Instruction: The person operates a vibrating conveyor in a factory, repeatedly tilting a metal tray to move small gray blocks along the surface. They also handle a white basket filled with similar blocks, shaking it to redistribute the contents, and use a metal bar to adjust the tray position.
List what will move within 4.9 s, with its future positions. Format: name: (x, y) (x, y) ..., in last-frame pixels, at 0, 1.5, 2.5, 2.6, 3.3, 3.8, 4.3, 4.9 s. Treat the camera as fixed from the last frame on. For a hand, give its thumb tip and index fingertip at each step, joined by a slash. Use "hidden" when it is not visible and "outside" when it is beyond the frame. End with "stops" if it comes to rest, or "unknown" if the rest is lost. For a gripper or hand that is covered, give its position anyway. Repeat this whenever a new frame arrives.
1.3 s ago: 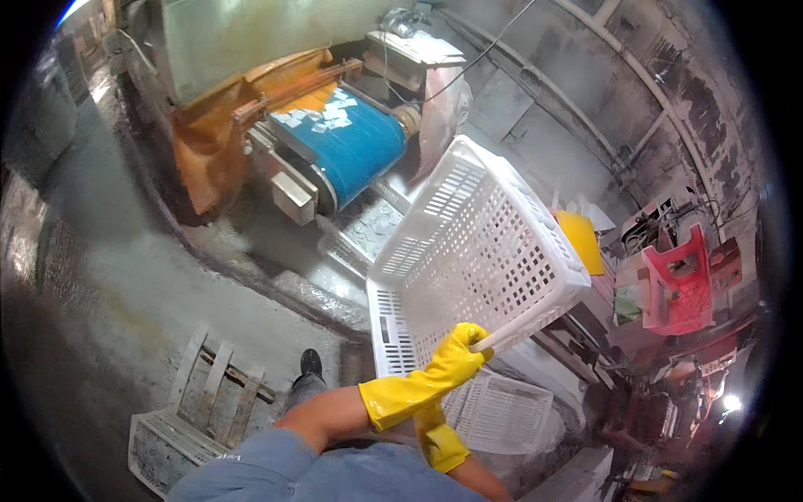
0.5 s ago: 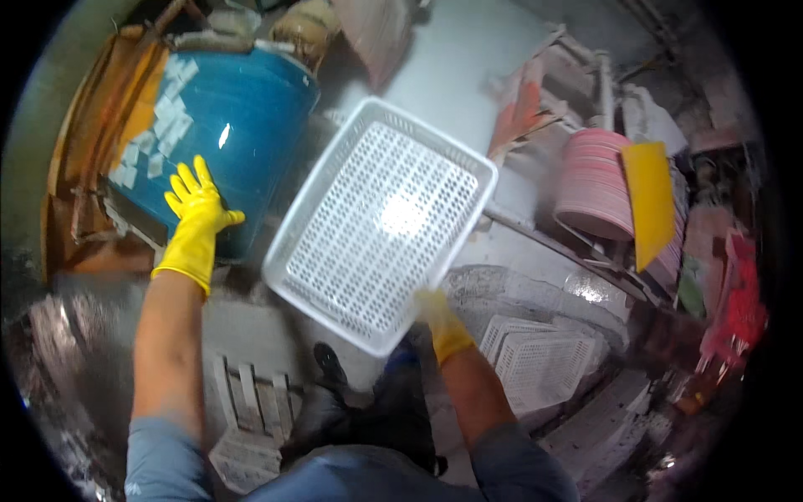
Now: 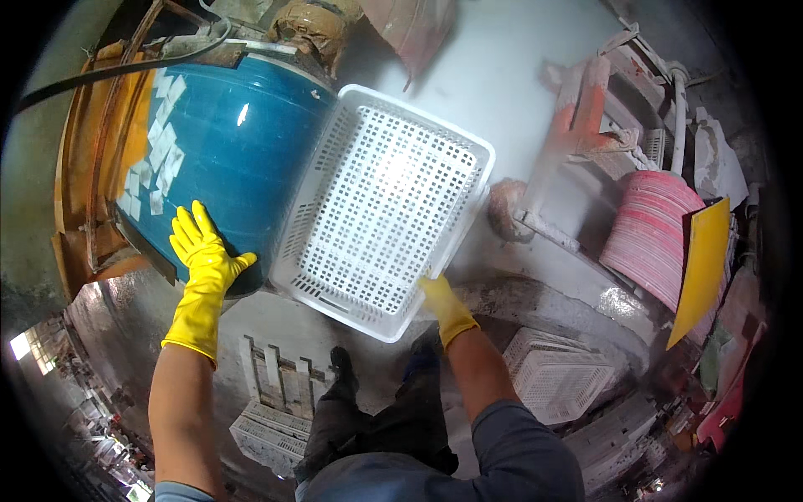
yellow plastic sheet: (703, 270) outside (328, 199) (329, 192) hidden hidden hidden hidden
left hand: (247, 261)/(194, 200) (224, 215)/(194, 176) (193, 224)/(164, 196) (193, 225)/(163, 196) (168, 231)/(142, 206) (288, 451)/(286, 450) (269, 429)/(268, 422) (164, 364)/(170, 365)
right hand: (416, 278)/(418, 267) (503, 501)/(523, 463) (322, 235)/(322, 237) (327, 241)/(331, 243) (241, 192)/(251, 174) (254, 154)/(279, 135) (240, 295)/(255, 293) (73, 278)/(68, 263)

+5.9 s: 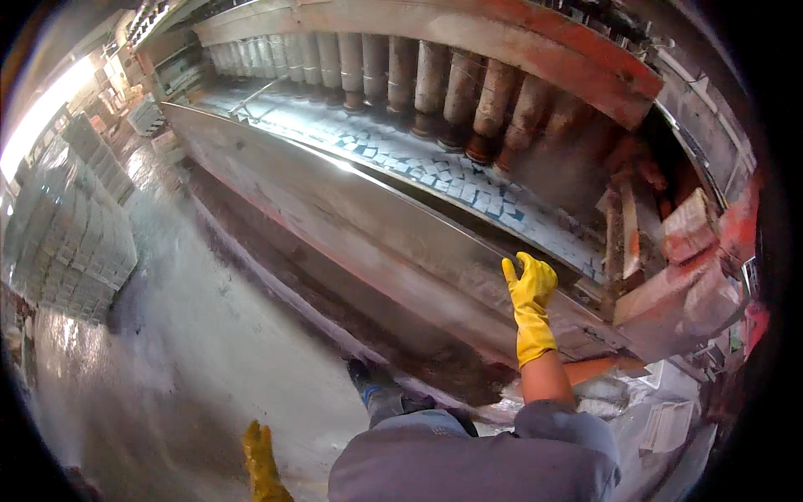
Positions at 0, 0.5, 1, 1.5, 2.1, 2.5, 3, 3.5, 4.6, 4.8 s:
left hand: (267, 425)/(260, 421) (264, 428)/(262, 431) (212, 388)/(214, 394) (170, 297)/(175, 302) (160, 310)/(161, 320) (151, 284)/(151, 292) (147, 236)/(147, 241) (141, 219)/(142, 220) (178, 123)/(186, 115) (179, 123)/(187, 114)
right hand: (506, 262)/(522, 253) (345, 183)/(358, 164) (361, 167)/(375, 163) (335, 157)/(351, 148) (223, 128)/(229, 114) (220, 120)/(234, 114) (221, 128)/(234, 124) (212, 130)/(222, 124) (192, 130)/(206, 123) (195, 126)/(197, 111)

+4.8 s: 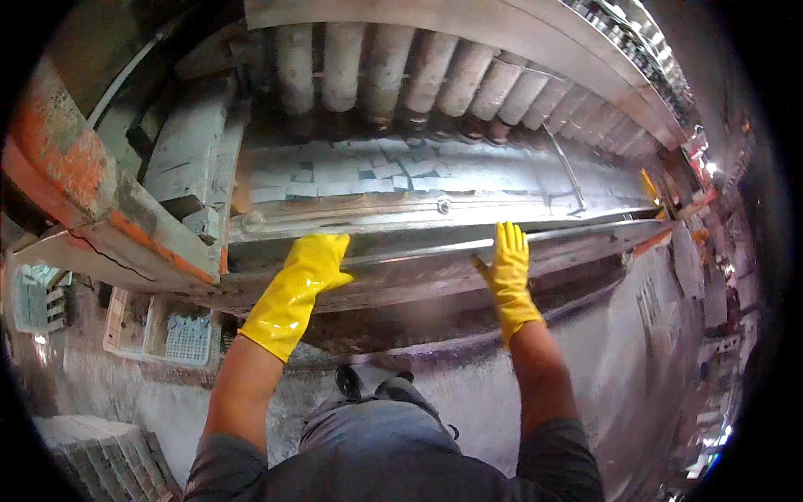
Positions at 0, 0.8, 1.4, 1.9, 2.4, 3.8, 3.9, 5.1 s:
left hand: (347, 278)/(343, 243) (332, 267)/(314, 237) (487, 241)/(491, 211) (595, 237)/(608, 218) (624, 228)/(634, 213) (666, 219)/(671, 210) (664, 219)/(669, 209) (650, 177)/(645, 173)
right hand: (480, 253)/(504, 223) (462, 464)/(458, 472) (522, 422)/(519, 422) (533, 463)/(535, 462) (564, 427)/(561, 430) (643, 347)/(639, 350) (646, 342)/(643, 345) (665, 267)/(664, 271)

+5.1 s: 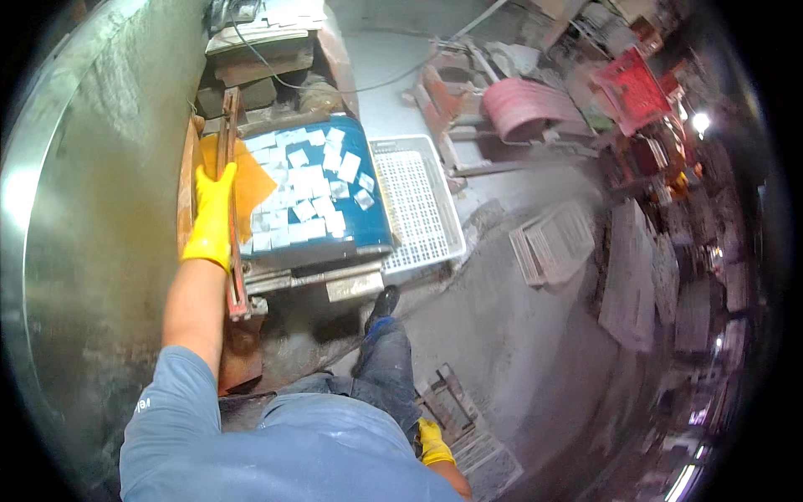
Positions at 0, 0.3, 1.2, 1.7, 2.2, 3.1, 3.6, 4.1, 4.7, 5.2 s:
black corded handheld blower: (235, 11) (235, 11) (231, 2) (378, 159) (466, 213) (431, 179) (432, 185) (432, 188) (420, 188) (412, 192)
left hand: (239, 169)/(218, 165) (247, 188)/(219, 184) (243, 189)/(218, 184) (241, 188)/(219, 187) (241, 200)/(219, 199) (237, 206)/(216, 208) stops
right hand: (420, 416)/(417, 420) (459, 317)/(460, 320) outside/(235, 5) (393, 116)/(390, 149) (453, 194)/(465, 204) (409, 167)/(431, 173) (408, 170)/(434, 180) (408, 173)/(432, 183) (397, 174)/(419, 182) (390, 177)/(414, 185)

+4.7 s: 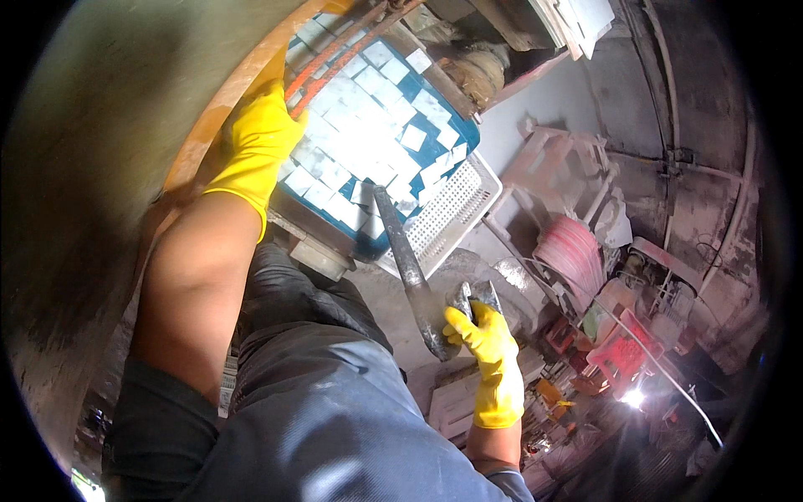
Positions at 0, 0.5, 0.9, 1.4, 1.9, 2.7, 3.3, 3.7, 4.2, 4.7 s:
black corded handheld blower: (448, 314) (440, 311) (438, 310) (435, 305) (427, 298) (418, 306) (387, 337) (349, 352) (331, 358) (326, 356)
left hand: (301, 110)/(276, 81) (303, 110)/(277, 79) (300, 110)/(273, 79) (300, 110)/(272, 80) (299, 106)/(276, 83) (296, 104)/(273, 78) (297, 98)/(274, 75) (297, 92)/(276, 75) stops
right hand: (449, 312)/(453, 313) (443, 310)/(447, 312) (440, 311)/(445, 310) (435, 305)/(441, 306) (429, 295)/(435, 301) (415, 307)/(424, 305) (386, 335)/(394, 336) (351, 352)/(353, 355) (332, 357)/(334, 356) (329, 354)/(330, 353)

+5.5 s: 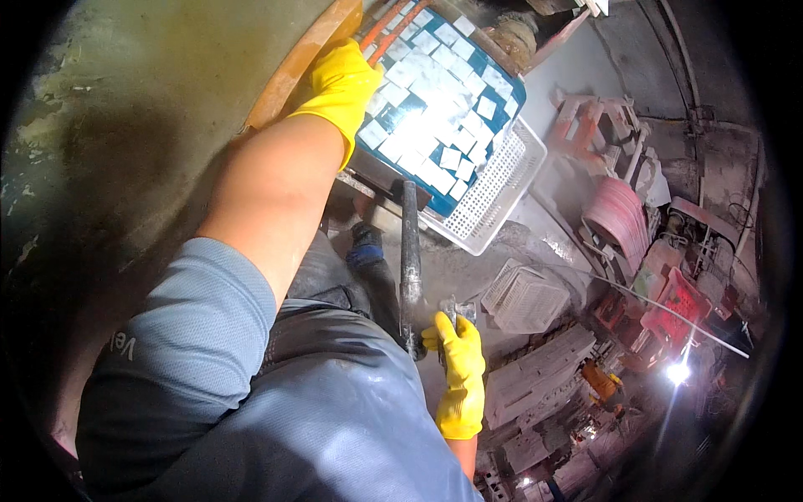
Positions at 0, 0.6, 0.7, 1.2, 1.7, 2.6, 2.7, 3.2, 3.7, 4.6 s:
black corded handheld blower: (430, 320) (420, 323) (421, 322) (431, 322) (441, 317) (585, 119) (610, 42) hidden hidden hidden
left hand: (377, 64)/(347, 48) (374, 64)/(348, 49) (374, 64)/(347, 48) (361, 63)/(334, 47) (352, 58)/(331, 43) (347, 73)/(318, 45) (348, 73)/(318, 46) (356, 72)/(323, 47) (340, 70)/(316, 41) (341, 51)/(324, 32)
right hand: (438, 315)/(434, 317) (429, 318)/(425, 317) (428, 317)/(424, 317) (436, 311)/(433, 317) (449, 309)/(438, 316) (595, 147)/(597, 128) (627, 66)/(620, 56) unknown

